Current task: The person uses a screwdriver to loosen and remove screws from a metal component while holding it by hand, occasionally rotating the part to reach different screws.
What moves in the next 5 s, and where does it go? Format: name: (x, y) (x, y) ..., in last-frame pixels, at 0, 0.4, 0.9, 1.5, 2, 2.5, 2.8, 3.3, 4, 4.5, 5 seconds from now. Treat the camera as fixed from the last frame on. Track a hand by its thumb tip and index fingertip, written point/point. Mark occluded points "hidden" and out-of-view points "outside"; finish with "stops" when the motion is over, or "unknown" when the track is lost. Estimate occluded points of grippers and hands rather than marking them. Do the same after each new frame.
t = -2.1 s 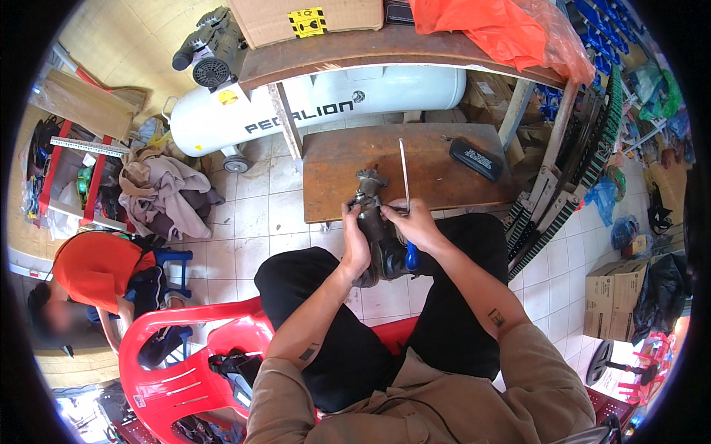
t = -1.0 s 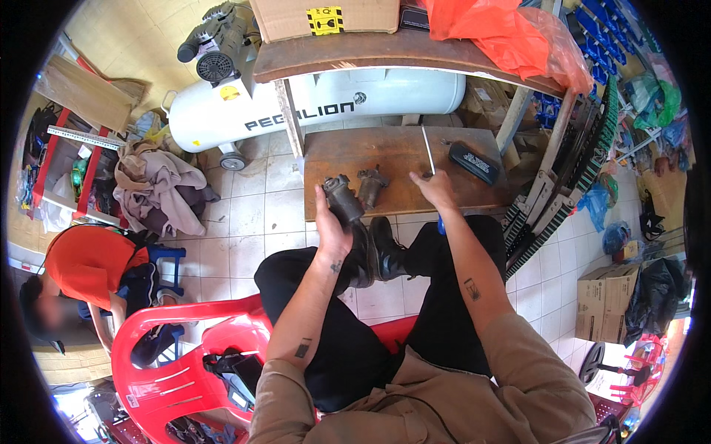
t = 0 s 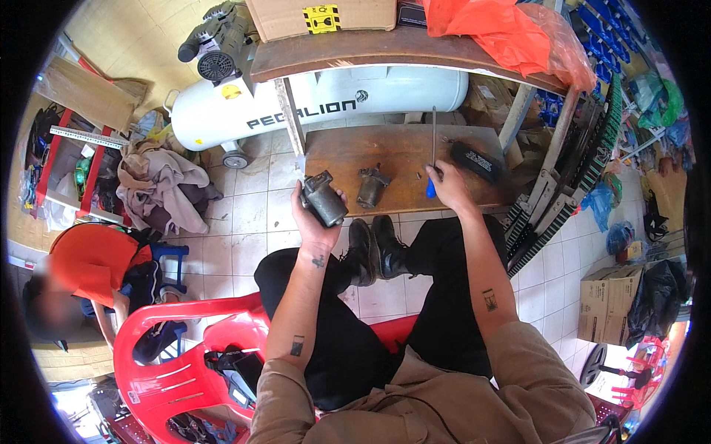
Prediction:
blue-handled long screwdriver: (433, 153) (381, 183) (367, 204) (364, 214) (378, 228) (377, 211) (390, 209) (393, 219) stops
dark cylindrical metal motor: (323, 200) (312, 193) (307, 191) (301, 193) (324, 196) (322, 199) (335, 200) (343, 203) stops
left hand: (297, 183)/(323, 181) (286, 182)/(311, 173) (284, 179)/(301, 173) (275, 182)/(299, 172) (304, 183)/(325, 177) (301, 186)/(313, 179) (316, 186)/(325, 181) (324, 187)/(332, 182) stops
right hand: (430, 168)/(433, 167) (396, 194)/(396, 196) (381, 208)/(386, 214) (377, 217)/(382, 234) (389, 233)/(391, 247) (390, 220)/(396, 220) (400, 218)/(412, 216) (400, 225)/(408, 228) (395, 226)/(401, 222) (395, 222)/(397, 231) (393, 216)/(397, 227)

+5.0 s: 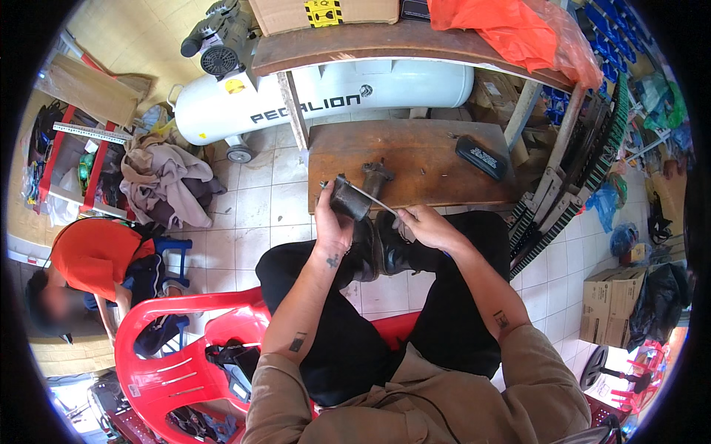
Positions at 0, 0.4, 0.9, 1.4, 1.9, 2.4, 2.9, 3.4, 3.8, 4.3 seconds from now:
blue-handled long screwdriver: (396, 213) (394, 214) (393, 215) (394, 217) (394, 215) (395, 216) (387, 222) (393, 224) (394, 219) (407, 200)
dark cylindrical metal motor: (349, 199) (348, 198) (349, 198) (347, 199) (347, 198) (345, 197) (334, 201) (335, 198) (334, 199) (365, 213)
left hand: (330, 182)/(337, 179) (330, 181)/(339, 177) (329, 180)/(338, 177) (328, 182)/(337, 176) (328, 181)/(338, 177) (325, 177)/(341, 173) (324, 178)/(328, 171) (339, 185)/(332, 172) (338, 186)/(332, 174) (373, 200)/(374, 194)
right hand: (396, 212)/(401, 223) (393, 218)/(401, 221) (392, 216)/(397, 224) (390, 216)/(394, 223) (393, 216)/(396, 222) (395, 220)/(400, 225) (387, 228)/(385, 233) (388, 221)/(385, 229) (391, 219)/(391, 225) (382, 209)/(385, 198)

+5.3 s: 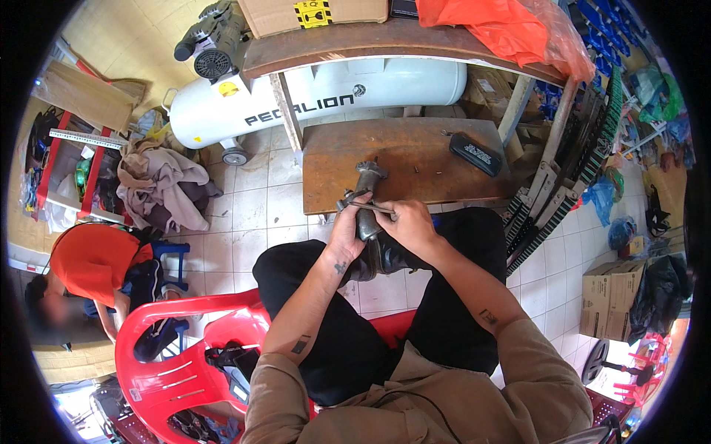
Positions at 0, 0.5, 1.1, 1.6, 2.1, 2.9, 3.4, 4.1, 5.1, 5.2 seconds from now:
blue-handled long screwdriver: (392, 212) (441, 155) (436, 159) (434, 162) (451, 141) (442, 139) (368, 193) (366, 194) (360, 211) (357, 211)
dark cylindrical metal motor: (362, 215) (347, 210) (343, 209) (344, 209) (335, 203) (331, 190) (309, 196) (310, 195) (298, 192) (297, 191)
left hand: (366, 194)/(371, 196) (347, 186)/(350, 188) (345, 186)/(348, 189) (345, 187)/(347, 188) (306, 190)/(337, 181) (300, 177)/(320, 173) (284, 176)/(300, 178) (284, 175)/(299, 179) (275, 185)/(294, 174) (274, 185)/(294, 174)
right hand: (377, 215)/(377, 207) (430, 161)/(437, 155) (422, 167)/(427, 164) (422, 167)/(427, 165) (451, 130)/(438, 148) (431, 153)/(425, 146) (385, 195)/(387, 198) (381, 197)/(386, 198) (375, 214)/(383, 230) (371, 214)/(379, 230)

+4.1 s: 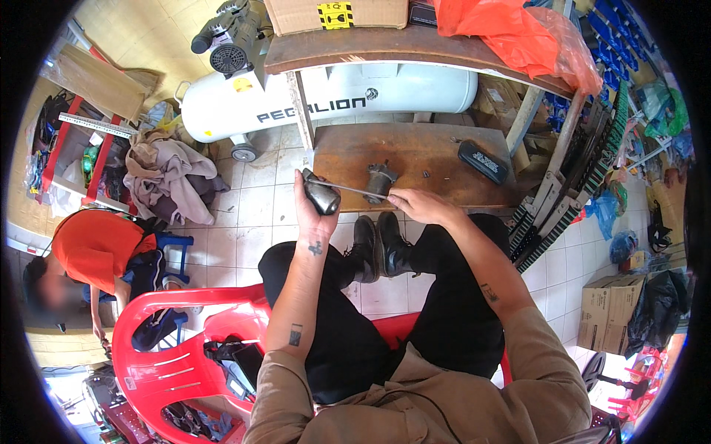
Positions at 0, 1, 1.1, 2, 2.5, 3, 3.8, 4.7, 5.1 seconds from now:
blue-handled long screwdriver: (375, 195) (369, 211) (366, 211) (368, 213) (373, 214) (376, 212) stops
left hand: (295, 172)/(311, 176) (286, 181)/(306, 172) (285, 181)/(305, 172) (290, 180)/(306, 175) (294, 182)/(310, 177) (296, 182)/(312, 178) (299, 175)/(317, 172) (308, 172)/(324, 170) (320, 175)/(329, 171)
right hand: (390, 198)/(394, 201) (383, 215)/(391, 232) (379, 215)/(386, 231) (372, 211)/(375, 231) (372, 209)/(373, 226) (374, 213)/(376, 222) (371, 216)/(375, 220) (373, 212)/(374, 228) (371, 206)/(375, 216)

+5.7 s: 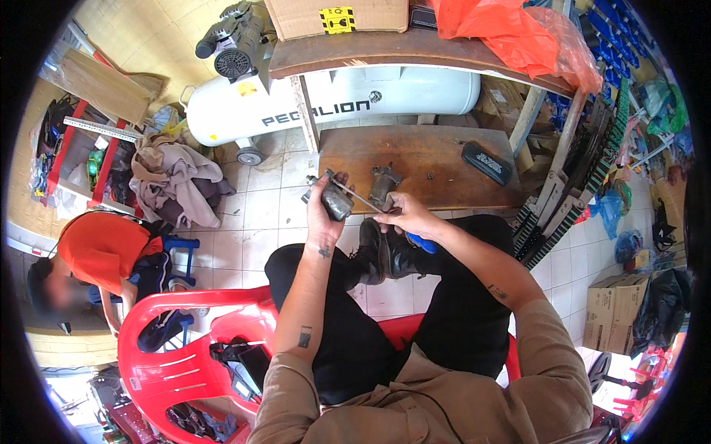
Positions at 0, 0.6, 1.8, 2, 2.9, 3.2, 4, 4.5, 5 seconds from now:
blue-handled long screwdriver: (384, 214) (387, 211) (402, 206) (404, 207) (405, 205) (464, 165) (448, 169) (452, 166) (401, 194)
dark cylindrical metal motor: (332, 196) (333, 196) (353, 203) (362, 206) (365, 207) (352, 203) (352, 203) (351, 203) (363, 194)
left hand: (323, 178)/(332, 173) (328, 177)/(334, 176) (344, 182)/(355, 180) (351, 186)/(365, 185) (355, 187)/(369, 188) (341, 184)/(356, 180) (339, 184)/(355, 181) (339, 183)/(354, 180) (334, 190)/(360, 180)
right hand: (377, 217)/(378, 214) (380, 211)/(382, 214) (380, 194)/(380, 202) (381, 193)/(378, 202) (378, 199)/(382, 200) (438, 162)/(447, 162) (433, 175)/(445, 172) (439, 160)/(446, 169) (371, 209)/(385, 195)

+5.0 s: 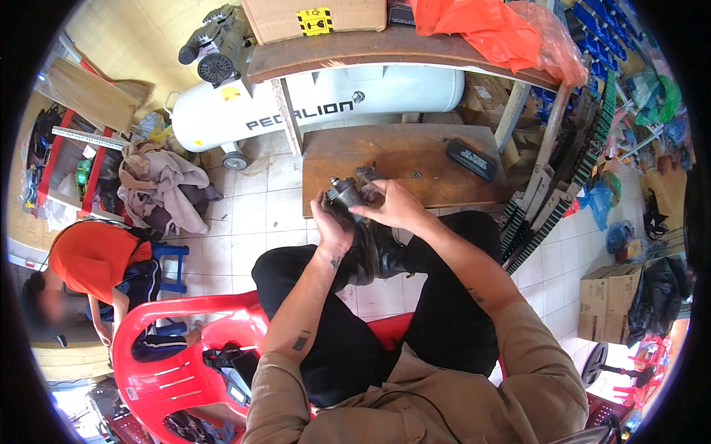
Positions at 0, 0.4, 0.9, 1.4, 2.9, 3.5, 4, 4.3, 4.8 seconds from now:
blue-handled long screwdriver: (384, 194) (386, 192) (395, 184) (442, 152) (443, 154) (451, 153) (441, 162) (439, 162) (402, 163)
dark cylindrical metal motor: (347, 195) (365, 188) (372, 181) (423, 145) (426, 152) stops
flanged cylindrical metal motor: (367, 175) (367, 175) (367, 175) (367, 175) (365, 183) (365, 184) (367, 184) (361, 182) (314, 179)
left hand: (317, 192)/(343, 182) (328, 196)/(349, 182) (330, 195)/(351, 184) (355, 192)/(360, 191) (364, 200)/(355, 192) (365, 201)/(351, 190) (375, 201)/(354, 181) (371, 194)/(357, 186) (328, 182)/(321, 166)
right hand: (355, 210)/(369, 195) (359, 207)/(373, 191) (366, 201)/(380, 188) (418, 159)/(434, 156) (426, 168)/(442, 154) (432, 153)/(447, 153) (419, 154)/(429, 167) (427, 135)/(416, 157) (387, 156)/(381, 171)

